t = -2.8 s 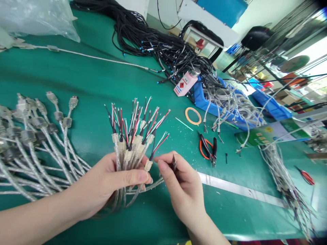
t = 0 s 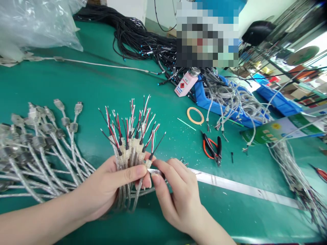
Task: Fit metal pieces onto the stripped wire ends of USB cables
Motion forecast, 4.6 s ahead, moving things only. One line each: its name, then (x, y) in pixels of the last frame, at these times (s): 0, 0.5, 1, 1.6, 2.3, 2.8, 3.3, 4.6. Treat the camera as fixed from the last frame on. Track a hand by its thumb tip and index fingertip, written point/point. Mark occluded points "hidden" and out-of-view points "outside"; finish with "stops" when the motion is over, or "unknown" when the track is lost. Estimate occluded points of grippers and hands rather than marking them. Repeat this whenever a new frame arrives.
bundle of silver USB cables: (130, 162) (130, 163) (139, 173) (128, 165) stops
metal tweezers: (158, 174) (167, 173) (179, 178) (168, 176) (160, 176) stops
silver USB cable with stripped end: (148, 163) (150, 168) (155, 179) (148, 168) (147, 170) stops
left hand: (149, 164)/(151, 162) (150, 168)/(153, 165) (159, 188)/(152, 190) (151, 170)/(146, 165) (151, 170)/(147, 164) (150, 173)/(147, 167) (150, 173)/(146, 168) (151, 177)/(144, 168)
right hand: (157, 176)/(151, 165) (163, 176)/(156, 162) (162, 170)/(163, 181) (167, 183)/(163, 151) (161, 181)/(153, 158) (161, 179)/(159, 156) (163, 181)/(155, 158) (161, 179)/(156, 163)

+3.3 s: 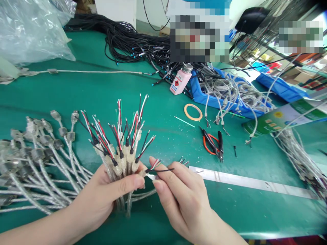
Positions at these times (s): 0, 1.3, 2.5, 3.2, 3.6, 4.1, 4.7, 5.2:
right hand: (159, 183)/(151, 160) (157, 181)/(152, 165) (157, 182)/(150, 165) (155, 181)/(152, 165) (158, 182)/(151, 165) (155, 183)/(150, 168) (155, 182)/(151, 167) (158, 183)/(152, 165)

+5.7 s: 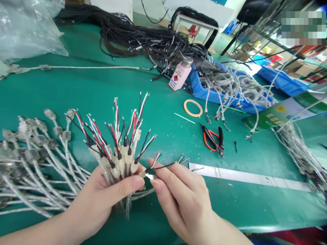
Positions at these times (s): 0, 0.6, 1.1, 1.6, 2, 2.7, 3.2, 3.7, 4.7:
right hand: (157, 183)/(148, 168) (155, 182)/(150, 166) (158, 182)/(151, 164) (157, 182)/(150, 166) (153, 182)/(149, 170) (155, 182)/(151, 168) (157, 181)/(151, 161) (157, 178)/(150, 171) (157, 179)/(149, 173)

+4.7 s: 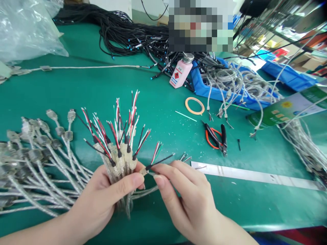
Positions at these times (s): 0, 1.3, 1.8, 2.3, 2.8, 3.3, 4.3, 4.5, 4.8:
bundle of silver USB cables: (122, 170) (121, 170) (122, 169) (125, 173) (128, 173) (130, 173) (133, 169) stops
metal tweezers: (157, 175) (158, 174) (157, 173) (172, 166) (175, 170) (173, 182) (176, 164) (176, 163) (208, 150)
silver USB cable with stripped end: (144, 171) (143, 171) (143, 169) (147, 174) (150, 176) (149, 174) (150, 169) (150, 169) (173, 164)
left hand: (144, 174)/(141, 171) (145, 173)/(140, 170) (144, 169)/(142, 173) (148, 176)/(144, 178) (149, 176)/(146, 183) (151, 173)/(147, 181) (151, 168)/(148, 172) (152, 170)/(147, 179) (146, 166)/(147, 167)
right hand: (159, 178)/(151, 172) (156, 179)/(153, 171) (159, 177)/(152, 170) (157, 168)/(155, 175) (157, 171)/(164, 182) (156, 174)/(158, 182) (159, 161)/(155, 168) (160, 162)/(155, 171) (189, 147)/(205, 137)

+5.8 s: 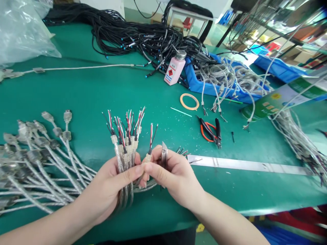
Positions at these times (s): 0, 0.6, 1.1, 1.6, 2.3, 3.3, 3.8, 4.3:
bundle of silver USB cables: (126, 163) (128, 164) (133, 168) (132, 168) (128, 164) (131, 168) (130, 169) (129, 169)
metal tweezers: (163, 157) (166, 160) (170, 158) (170, 156) (193, 129) hidden hidden hidden
silver USB cable with stripped end: (147, 159) (149, 162) (150, 165) (149, 170) (167, 166) hidden hidden hidden
left hand: (148, 163)/(142, 170) (148, 166)/(146, 167) (151, 170)/(148, 182) (149, 169)/(145, 190) (150, 154)/(151, 150) (149, 169)/(146, 165) (149, 168)/(146, 164) (147, 164)/(146, 163)
right hand: (144, 165)/(150, 168) (144, 172)/(155, 170) (150, 163)/(162, 169) (153, 156)/(151, 171) (179, 133)/(182, 124) unknown

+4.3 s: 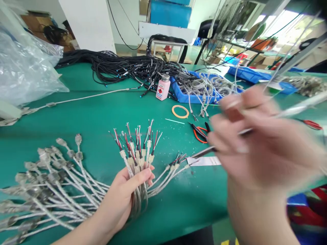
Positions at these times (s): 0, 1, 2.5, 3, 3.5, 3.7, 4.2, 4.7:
bundle of silver USB cables: (138, 174) (131, 169) (126, 167) (126, 167) (133, 172) (136, 175) (143, 178) (127, 169)
metal tweezers: hidden (171, 156) (151, 163) (151, 165) (198, 152) (218, 148) (172, 159) (167, 165)
silver USB cable with stripped end: hidden (156, 154) (147, 162) (147, 163) (173, 169) (173, 172) hidden hidden
silver USB cable with stripped end: hidden hidden hidden hidden hidden hidden (151, 167) (152, 159)
left hand: (152, 167)/(151, 167) (147, 164)/(142, 164) (141, 159)/(143, 163) (141, 160)/(142, 165) (146, 166)/(153, 168) (152, 171)/(157, 170) (158, 176)/(162, 187) (142, 158)/(146, 162)

